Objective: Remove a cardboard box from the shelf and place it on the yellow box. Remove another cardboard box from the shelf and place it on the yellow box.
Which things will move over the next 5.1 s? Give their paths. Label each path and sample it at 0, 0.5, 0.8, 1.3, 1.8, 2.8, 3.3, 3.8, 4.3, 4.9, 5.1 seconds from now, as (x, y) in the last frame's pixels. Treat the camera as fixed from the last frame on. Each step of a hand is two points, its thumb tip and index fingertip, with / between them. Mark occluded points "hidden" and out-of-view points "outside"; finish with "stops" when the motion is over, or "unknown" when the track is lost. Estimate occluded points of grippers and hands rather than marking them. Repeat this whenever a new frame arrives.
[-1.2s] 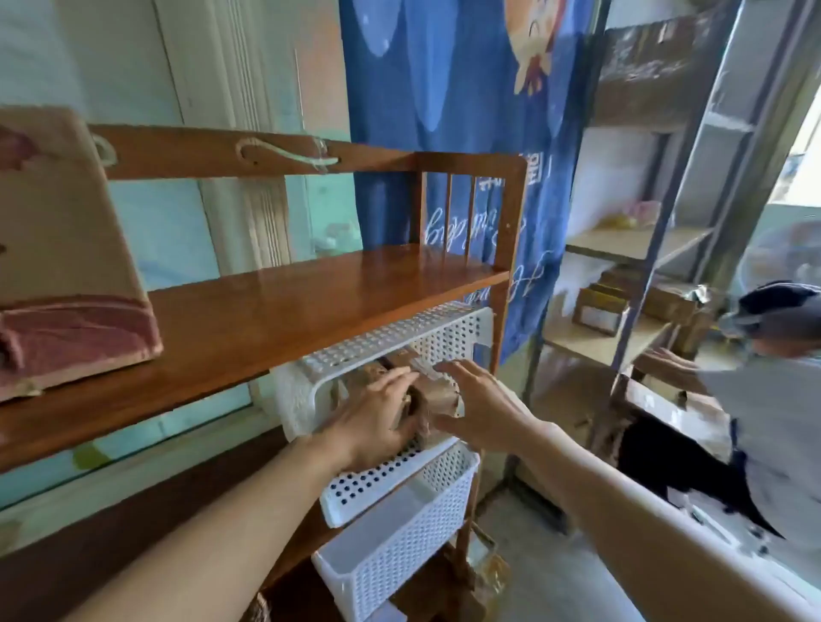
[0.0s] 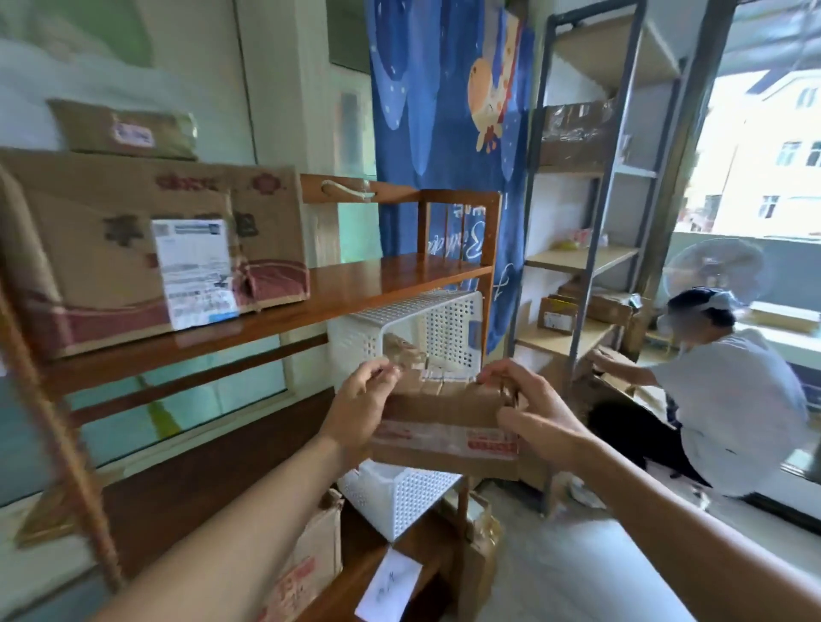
oblong cardboard box with white label: (445, 428) outside hidden hidden hidden hidden hidden hidden hidden hidden hidden
crumpled taped cardboard box: (404, 357) (404, 357) (404, 357) (404, 357) (404, 357) (404, 357) (404, 357) (404, 357) (404, 357) (408, 362) (433, 349)
left hand: (397, 365)/(399, 361) outside unknown
right hand: (502, 424)/(479, 388) outside outside unknown

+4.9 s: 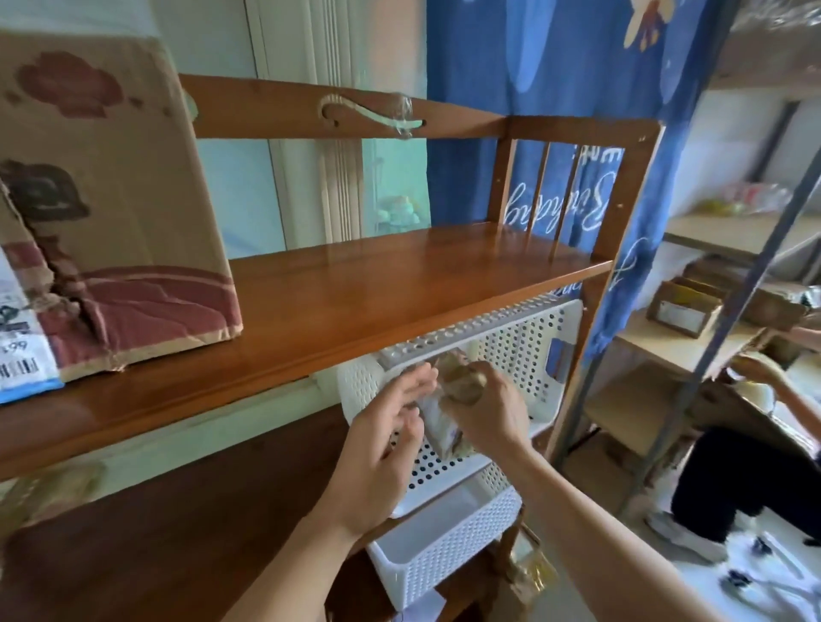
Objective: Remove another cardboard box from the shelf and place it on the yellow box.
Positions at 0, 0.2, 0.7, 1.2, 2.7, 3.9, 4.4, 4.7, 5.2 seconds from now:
crumpled taped cardboard box: (449, 404) (487, 411) outside hidden hidden hidden hidden hidden hidden
left hand: (426, 409)/(432, 368) (418, 417)/(433, 386) outside/(108, 605) unknown
right hand: (445, 403)/(461, 373) (488, 427)/(521, 381) outside unknown

